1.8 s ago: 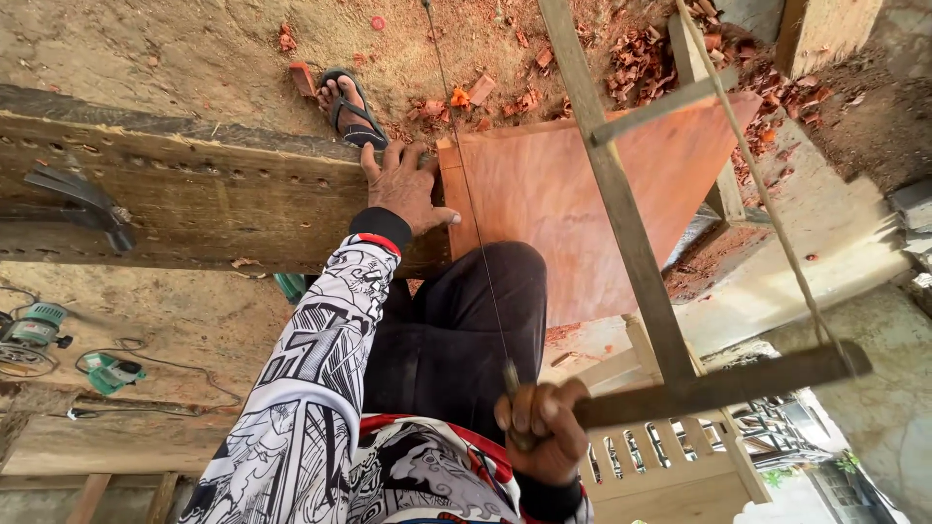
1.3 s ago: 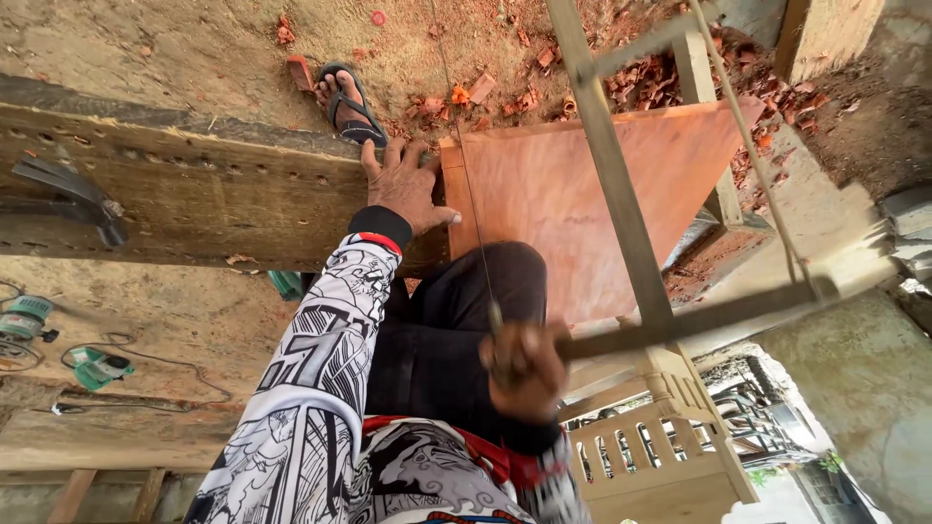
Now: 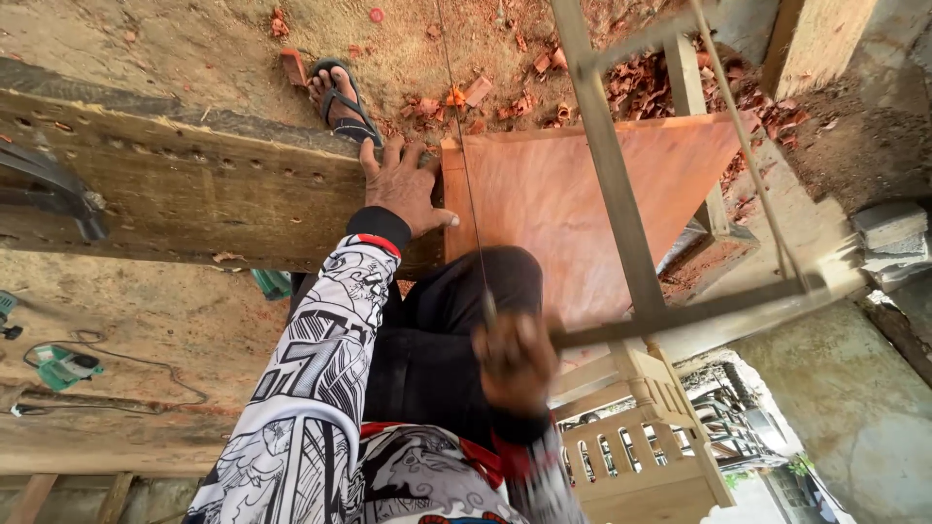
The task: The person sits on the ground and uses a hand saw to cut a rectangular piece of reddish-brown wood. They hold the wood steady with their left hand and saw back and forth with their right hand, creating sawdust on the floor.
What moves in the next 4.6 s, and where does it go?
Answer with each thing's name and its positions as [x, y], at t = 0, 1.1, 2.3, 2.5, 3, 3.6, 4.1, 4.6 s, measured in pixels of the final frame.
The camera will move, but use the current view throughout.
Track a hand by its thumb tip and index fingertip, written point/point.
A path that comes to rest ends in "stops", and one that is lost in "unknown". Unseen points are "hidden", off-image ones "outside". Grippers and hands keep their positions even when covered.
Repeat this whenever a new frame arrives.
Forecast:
wooden frame bow saw: [600, 131] [581, 68] [581, 47] [587, 62] [594, 109] [593, 103] [604, 168] [614, 199]
right hand: [528, 326]/[527, 348] [514, 230]/[514, 249] [514, 220]/[514, 236] [520, 236]/[515, 253] [537, 288]/[525, 315] [527, 276]/[517, 306] [556, 366]/[544, 376] [568, 413]/[554, 425]

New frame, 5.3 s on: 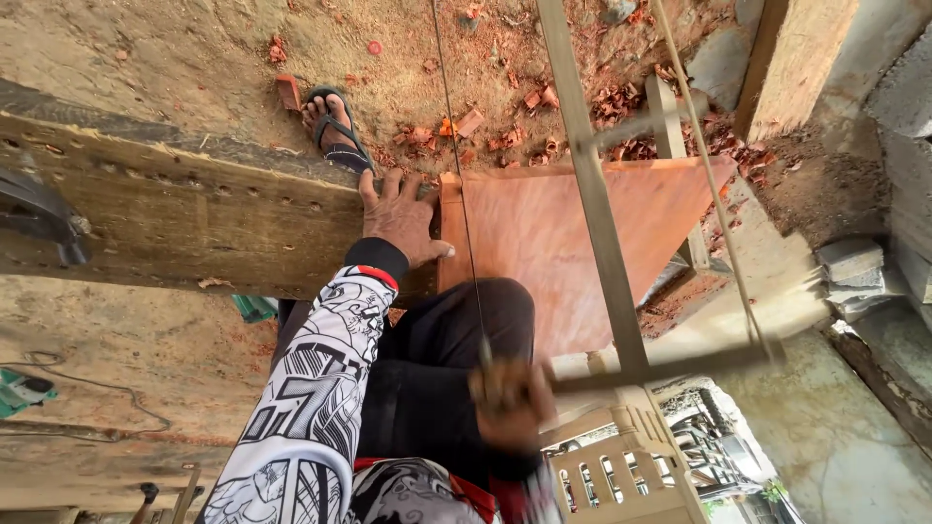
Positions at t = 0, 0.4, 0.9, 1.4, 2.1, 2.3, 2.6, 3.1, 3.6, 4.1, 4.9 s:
wooden frame bow saw: [596, 196] [604, 223] [583, 153] [571, 100] [592, 186] [601, 214] [577, 134] [568, 100] [566, 110] [571, 133] [616, 237]
right hand: [542, 370]/[524, 397] [565, 429]/[542, 449] [541, 329]/[521, 364] [527, 255]/[507, 278] [555, 375]/[533, 402] [558, 405]/[538, 433] [535, 300]/[510, 325] [535, 255]/[508, 273] [526, 265]/[506, 286] [540, 287]/[518, 308] [600, 457]/[572, 486]

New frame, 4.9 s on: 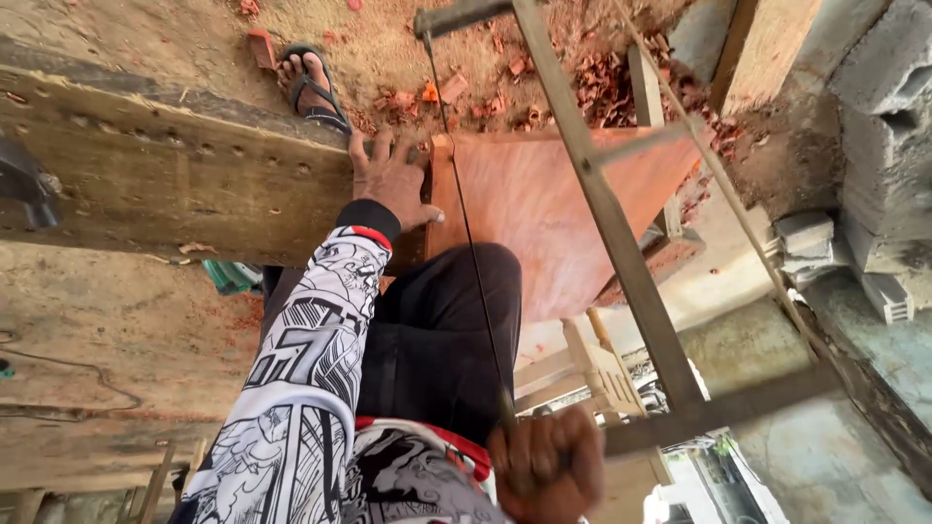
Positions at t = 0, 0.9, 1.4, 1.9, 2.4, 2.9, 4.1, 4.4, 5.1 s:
wooden frame bow saw: [604, 207] [622, 228] [601, 182] [587, 161] [582, 133] [586, 140] [579, 144] [600, 161] [592, 139]
left hand: [441, 226]/[417, 178] outside/[593, 466] [586, 439]/[576, 398] [559, 375]/[551, 349] [564, 349]/[552, 318] [570, 321]/[562, 301] [580, 311]/[572, 290] [591, 339]/[571, 312] outside/[608, 397]
right hand: [588, 410]/[562, 436] [534, 312]/[522, 301] [605, 394]/[567, 414] [506, 367]/[517, 362] [548, 317]/[526, 327] [576, 303]/[553, 317] [612, 272]/[561, 304] [616, 305]/[577, 344] [640, 429]/[611, 427]

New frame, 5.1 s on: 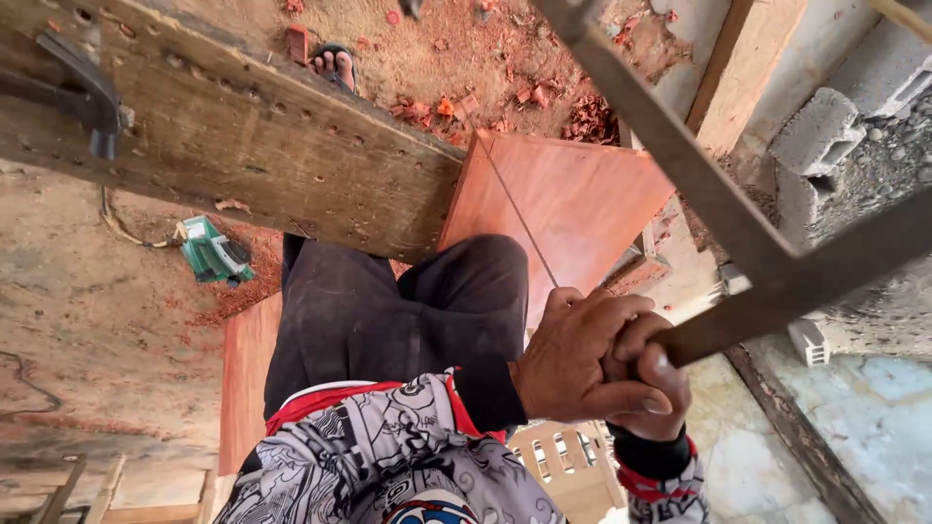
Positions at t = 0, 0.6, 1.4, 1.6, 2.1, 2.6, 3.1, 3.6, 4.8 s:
wooden frame bow saw: [648, 116] [547, 130] [544, 150] [526, 93] [566, 121] [608, 110] [752, 311] [708, 416] [664, 500]
reddish-brown wooden board: [546, 213] [546, 213] [546, 213] [546, 213] [546, 213] [546, 213] [548, 230] [574, 246] [507, 280]
left hand: [658, 413]/[644, 321] [636, 436]/[636, 341] [649, 454]/[653, 354] [585, 344]/[598, 275] [596, 414]/[616, 338] [584, 436]/[583, 315] [494, 201]/[504, 139] [506, 176]/[511, 122] [405, 265]/[400, 261]
right hand: [664, 353]/[635, 359] [634, 369]/[629, 379] [612, 387]/[620, 396] [581, 292]/[583, 305] [597, 317]/[588, 322] [643, 381]/[614, 390] outside outside outside

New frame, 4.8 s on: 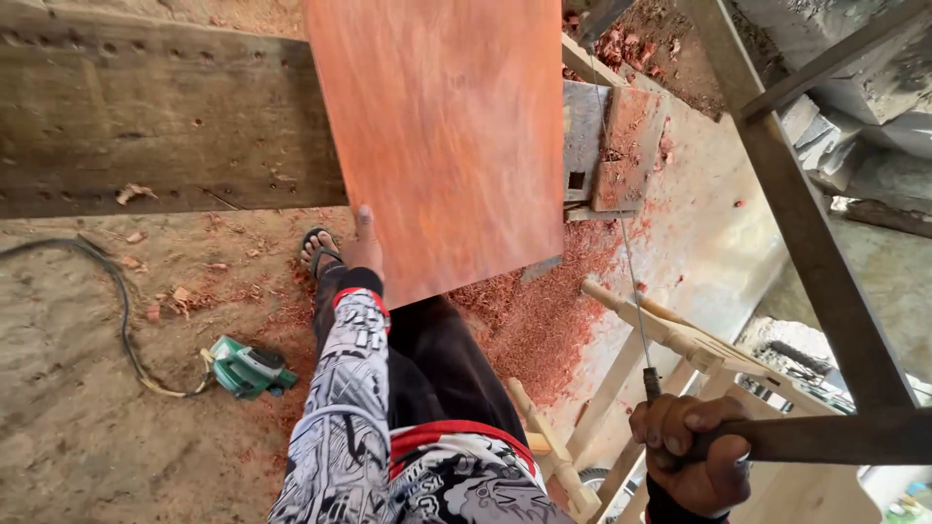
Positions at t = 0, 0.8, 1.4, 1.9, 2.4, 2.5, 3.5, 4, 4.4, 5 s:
wooden frame bow saw: [772, 153] [804, 53] [780, 37] [797, 21] outside outside outside outside outside outside
reddish-brown wooden board: [444, 124] [508, 90] [530, 47] [522, 25] [508, 76] [511, 77] [467, 33] outside outside outside
left hand: [363, 207]/[370, 225] [362, 397]/[343, 412] [495, 25]/outside [489, 12]/outside [463, 51]/outside [464, 54]/outside [454, 2]/outside outside outside outside
right hand: [745, 450]/[694, 430] [752, 298]/[716, 293] [814, 248]/[783, 237] [772, 186]/[758, 186] [774, 157]/[740, 153] [760, 140]/[728, 139] outside outside outside outside

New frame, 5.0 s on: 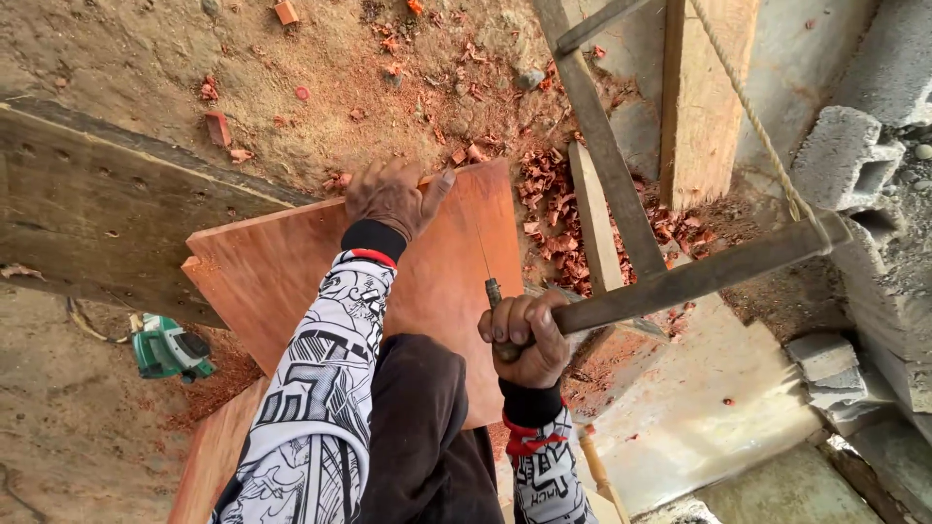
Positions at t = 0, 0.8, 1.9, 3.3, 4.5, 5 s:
wooden frame bow saw: [590, 109] [591, 172] [589, 165] [566, 90] [558, 69] [616, 194]
reddish-brown wooden board: [382, 294] [381, 301] [380, 296] [378, 287] [375, 281] [372, 278]
left hand: [452, 175]/[418, 178] [446, 175]/[417, 185] [445, 174]/[414, 167] [451, 169]/[418, 174] [435, 165]/[413, 178] [427, 166]/[408, 186]
right hand: [546, 311]/[538, 323] [555, 377]/[544, 386] [564, 376]/[546, 385] [526, 236]/[514, 249] [516, 232]/[510, 243] [608, 441]/[589, 458]

